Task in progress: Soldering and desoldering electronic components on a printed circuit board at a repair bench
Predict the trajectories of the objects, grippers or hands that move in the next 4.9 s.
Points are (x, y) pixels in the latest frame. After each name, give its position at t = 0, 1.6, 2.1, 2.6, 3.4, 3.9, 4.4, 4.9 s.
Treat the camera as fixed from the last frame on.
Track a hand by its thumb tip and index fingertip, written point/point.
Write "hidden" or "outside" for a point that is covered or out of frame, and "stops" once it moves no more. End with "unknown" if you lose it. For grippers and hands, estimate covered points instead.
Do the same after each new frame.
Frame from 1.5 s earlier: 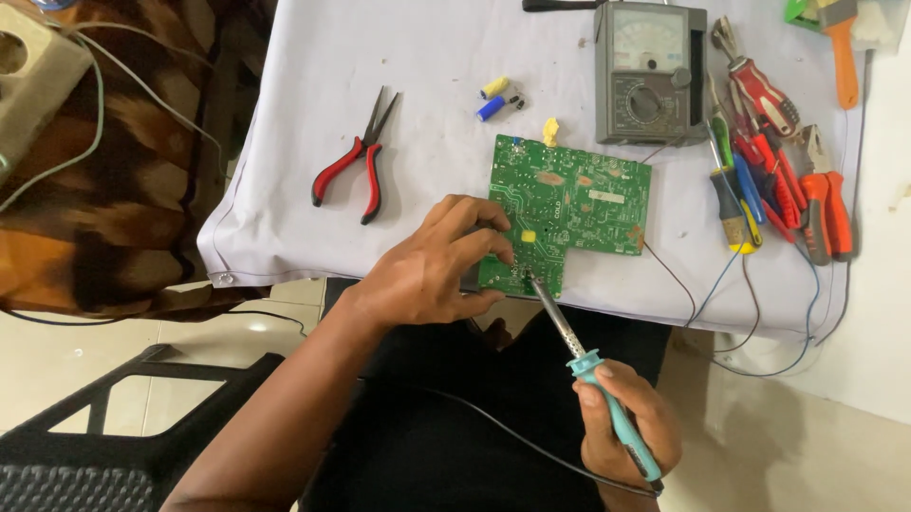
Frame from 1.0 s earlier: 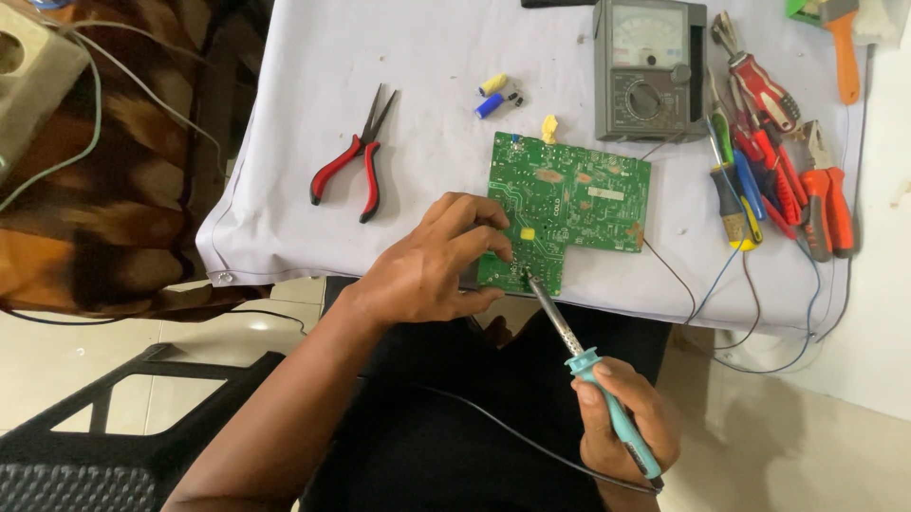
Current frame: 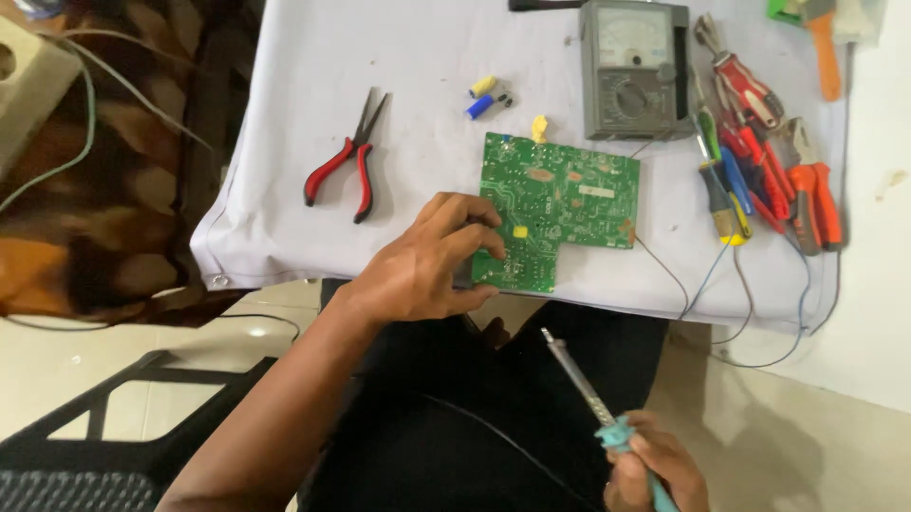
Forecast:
teal-handled soldering iron: (618, 435) (603, 366) (595, 408) (624, 406) (586, 352) (580, 347) (612, 368) (593, 414)
left hand: (487, 291)/(495, 252) (487, 293)/(497, 251) (483, 283)/(500, 230) (482, 284)/(500, 224) (471, 278)/(500, 224) stops
right hand: (613, 431)/(615, 420) (616, 390)/(624, 377) (613, 422)/(607, 415) (668, 424)/(636, 404) (604, 373)/(609, 358) (595, 367)/(602, 355) (627, 395)/(634, 380) (605, 418)/(609, 412)

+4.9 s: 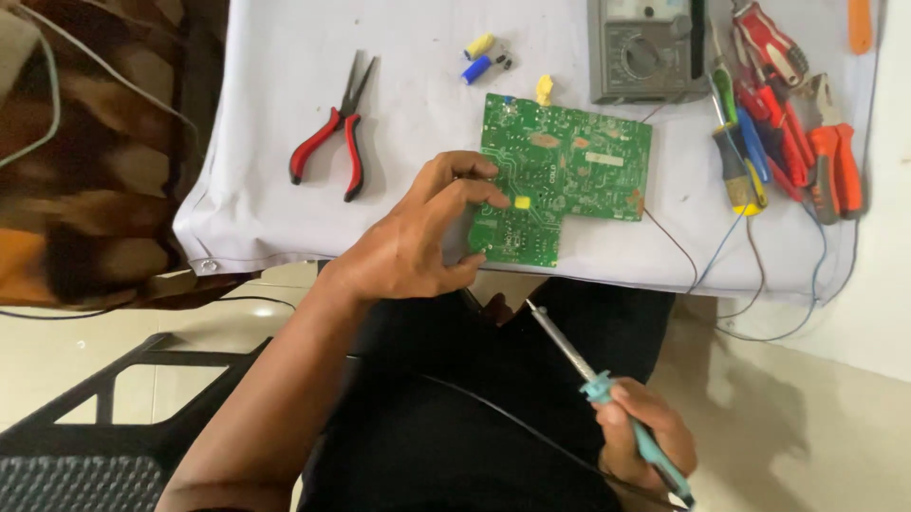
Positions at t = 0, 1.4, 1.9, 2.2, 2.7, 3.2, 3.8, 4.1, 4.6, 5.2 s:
teal-handled soldering iron: (599, 388) (593, 315) (586, 310) (596, 313) (588, 310) (587, 309) (591, 385) (638, 378) (631, 381) (634, 389)
left hand: (472, 250)/(502, 196) (466, 248)/(499, 198) (467, 249)/(499, 199) (468, 248)/(500, 198) (468, 249)/(499, 199) (469, 249)/(500, 199) (473, 250)/(497, 201) (481, 257)/(457, 252) (537, 369)/(553, 338) (524, 334)/(546, 324)
right hand: (611, 392)/(615, 386) (610, 328)/(617, 314) (601, 323)/(608, 311) (610, 328)/(619, 315) (605, 324)/(613, 312) (604, 324)/(612, 313) (609, 390)/(609, 380) (659, 405)/(656, 394) (659, 393)/(650, 409) (663, 404)/(655, 406)

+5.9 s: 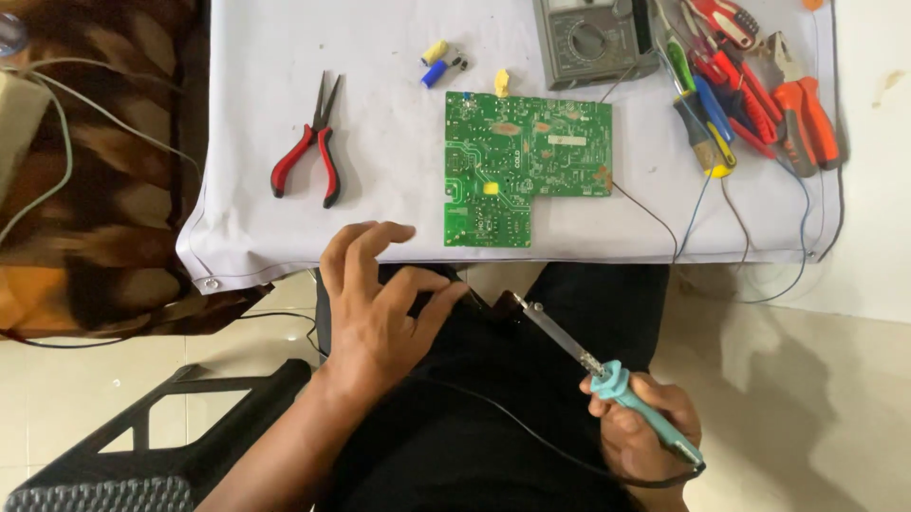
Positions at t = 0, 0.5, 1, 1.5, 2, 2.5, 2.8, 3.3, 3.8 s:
teal-handled soldering iron: (611, 381) (606, 379) (601, 393) (588, 403) (635, 373) (634, 366) (641, 364) (645, 370) (643, 330)
left hand: (461, 281)/(436, 280) (423, 279)/(466, 260) (450, 291)/(497, 267) (441, 292)/(487, 280) (518, 318)/(485, 304) (533, 342)/(503, 315) (528, 337)/(503, 313) (531, 332)/(496, 317) (550, 370)/(520, 368)
right hand: (625, 416)/(637, 381) (609, 415)/(634, 391) (603, 419)/(624, 401) (595, 434)/(602, 420) (662, 395)/(658, 375) (667, 381)/(650, 370) (672, 368)/(647, 388) (680, 382)/(656, 385) (596, 380)/(599, 350)

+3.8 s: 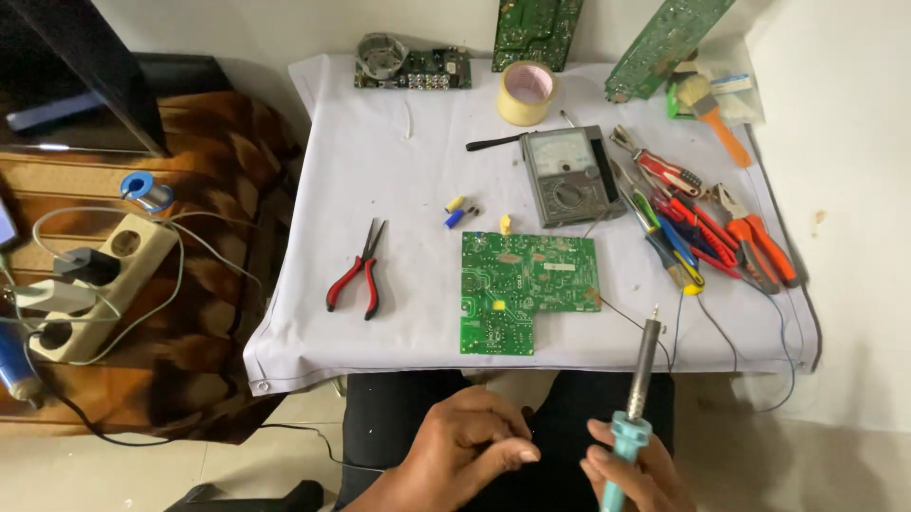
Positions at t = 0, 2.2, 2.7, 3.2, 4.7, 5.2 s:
teal-handled soldering iron: (631, 431) outside (364, 102) (358, 108) stops
left hand: (536, 456)/(514, 457) (284, 33)/(270, 21) (361, 137)/(361, 146) (388, 159)/(367, 135) (449, 228)/(450, 215) (450, 194)/(447, 191)

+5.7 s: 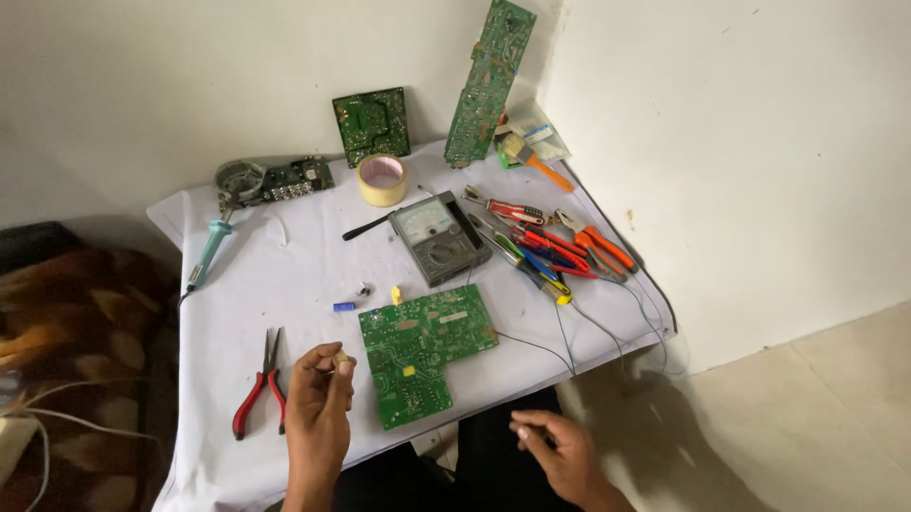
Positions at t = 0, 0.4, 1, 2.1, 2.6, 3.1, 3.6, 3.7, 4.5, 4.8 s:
capacitor wrapped in yellow tape: (343, 360) (347, 322) (355, 210) (380, 198) (370, 200) stops
blue-handled cutters: (537, 262) (537, 261) (563, 205) (443, 219) (411, 224) (410, 217) (410, 215) (411, 218) (417, 224) (438, 204)
left hand: (343, 366)/(338, 350) (346, 330)/(341, 313) (366, 224)/(337, 200) (375, 205)/(366, 188) (369, 203)/(348, 181) (364, 201)/(349, 181) (377, 207)/(362, 188) (378, 207)/(363, 188) (371, 206)/(363, 189) (366, 206)/(355, 188)
right hand: (524, 431)/(515, 414) (536, 256)/(537, 249) (568, 195)/(567, 209) (436, 224)/(433, 216) (388, 222)/(396, 217) (387, 212)/(399, 208) (387, 207)/(394, 184) (388, 209)/(394, 185) (403, 216)/(404, 208) (415, 196)/(420, 187)

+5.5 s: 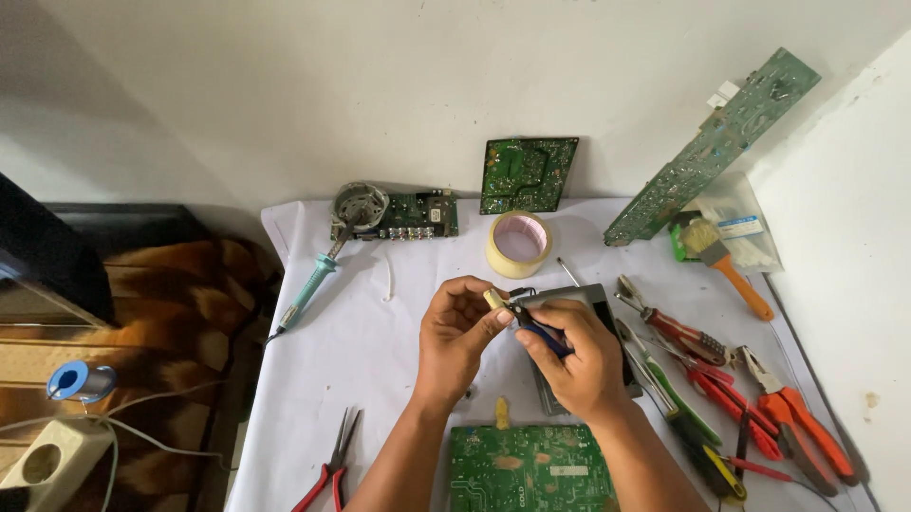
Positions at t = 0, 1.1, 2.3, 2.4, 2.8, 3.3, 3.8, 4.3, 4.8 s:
capacitor wrapped in yellow tape: (495, 300) (499, 298) (475, 296) (474, 297) (478, 298) (481, 300) (491, 299) (463, 286) hidden
blue-handled cutters: (538, 329) (560, 317) (540, 323) (540, 324) (534, 328) (533, 330) (545, 325) (529, 295) hidden
left hand: (508, 314)/(490, 286) (500, 307)/(495, 288) (479, 298)/(466, 284) (475, 296)/(463, 285) (482, 297)/(469, 289) (490, 300)/(475, 291) (500, 308)/(480, 281) (480, 298)/(467, 278) (439, 283)/(433, 260)
right hand: (520, 330)/(530, 312) (542, 316)/(547, 299) (526, 328)/(533, 301) (525, 328)/(533, 301) (520, 331)/(525, 306) (519, 333)/(524, 310) (529, 325)/(531, 310) (487, 303)/(487, 286) (418, 266)/(413, 268)

